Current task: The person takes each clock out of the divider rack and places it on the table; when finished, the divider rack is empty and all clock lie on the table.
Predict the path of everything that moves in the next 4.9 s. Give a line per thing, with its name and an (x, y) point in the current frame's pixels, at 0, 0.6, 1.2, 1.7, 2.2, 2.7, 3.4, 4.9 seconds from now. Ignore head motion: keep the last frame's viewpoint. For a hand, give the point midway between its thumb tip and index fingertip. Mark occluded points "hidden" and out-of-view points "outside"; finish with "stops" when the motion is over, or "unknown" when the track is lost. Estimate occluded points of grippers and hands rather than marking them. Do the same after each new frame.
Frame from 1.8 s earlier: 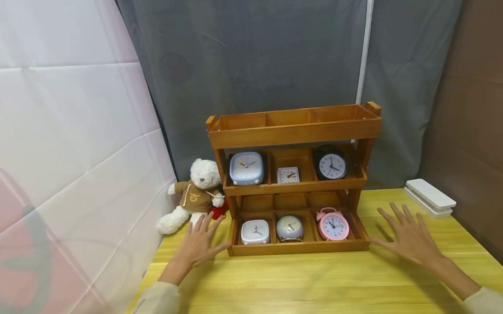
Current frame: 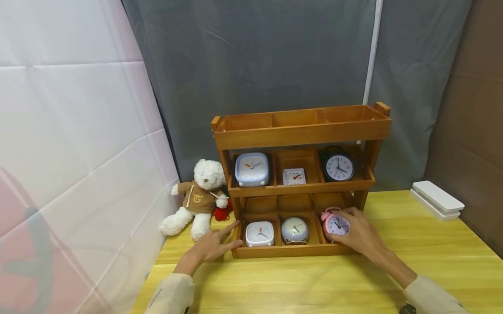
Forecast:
pink round alarm clock: (337, 226) (358, 223) (393, 218) (382, 213) (378, 213) stops
right hand: (319, 224) (338, 222) (373, 218) (364, 210) (359, 211) (362, 215) (335, 223) (278, 228)

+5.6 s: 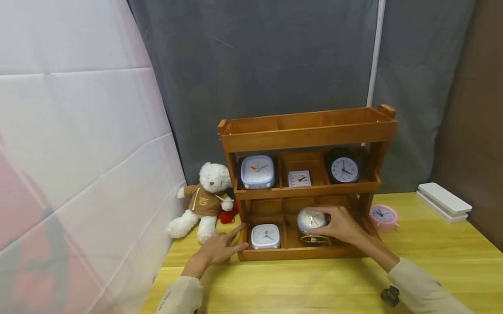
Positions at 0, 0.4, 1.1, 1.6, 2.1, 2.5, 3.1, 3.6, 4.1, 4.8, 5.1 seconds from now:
silver round alarm clock: (312, 222) (332, 223) (375, 224) (407, 231) (418, 232) (418, 225) (412, 216) stops
right hand: (295, 220) (314, 221) (359, 222) (389, 228) (401, 230) (404, 221) (398, 212) (390, 209) (363, 216) (315, 222) (293, 225)

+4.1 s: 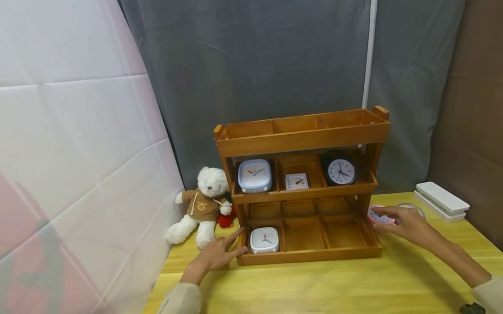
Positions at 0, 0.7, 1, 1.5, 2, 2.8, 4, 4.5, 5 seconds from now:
white rounded-square clock: (264, 240) (264, 240) (264, 240) (264, 240) (263, 240) (260, 239) (309, 232) (340, 227) (381, 223)
right hand: (361, 217) (313, 224) (292, 228) (265, 233) (252, 239) (247, 243) (295, 235) (327, 230) (368, 227)

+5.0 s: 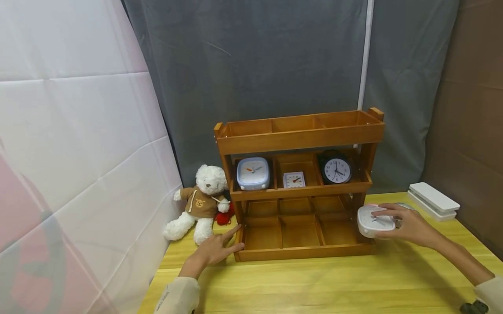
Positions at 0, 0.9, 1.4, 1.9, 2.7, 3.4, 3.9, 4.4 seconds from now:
white rounded-square clock: (375, 221) (389, 237) stops
black round alarm clock: (336, 169) (336, 169) (336, 169) (336, 169) (336, 170) (340, 166) (359, 177) (380, 191)
right hand: (362, 225) (376, 240) (370, 228) (360, 197) (330, 165) (336, 159) (355, 168) (376, 181)

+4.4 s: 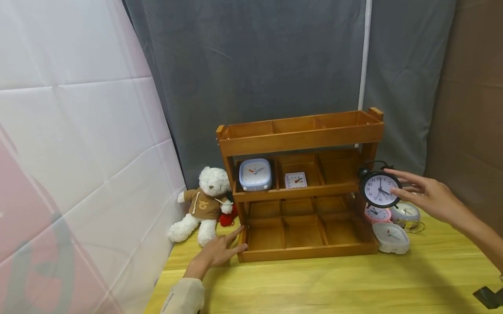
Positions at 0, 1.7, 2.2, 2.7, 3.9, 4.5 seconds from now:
black round alarm clock: (380, 189) hidden hidden (425, 246) stops

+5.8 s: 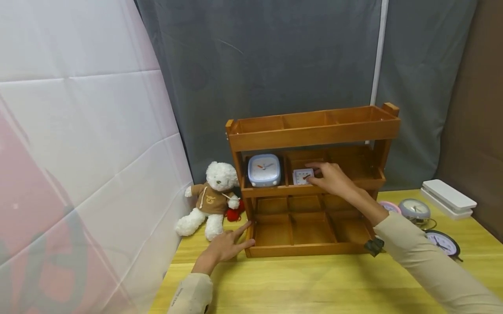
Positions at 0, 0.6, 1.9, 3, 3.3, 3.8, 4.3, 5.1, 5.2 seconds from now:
small lavender square clock: (303, 177) (301, 177) (331, 180) (391, 228) (405, 248) (411, 267) (409, 265) (406, 262) (406, 262)
right hand: (295, 172) (294, 173) (325, 175) (384, 222) (396, 239) (401, 257) (400, 256) (400, 250) (398, 247)

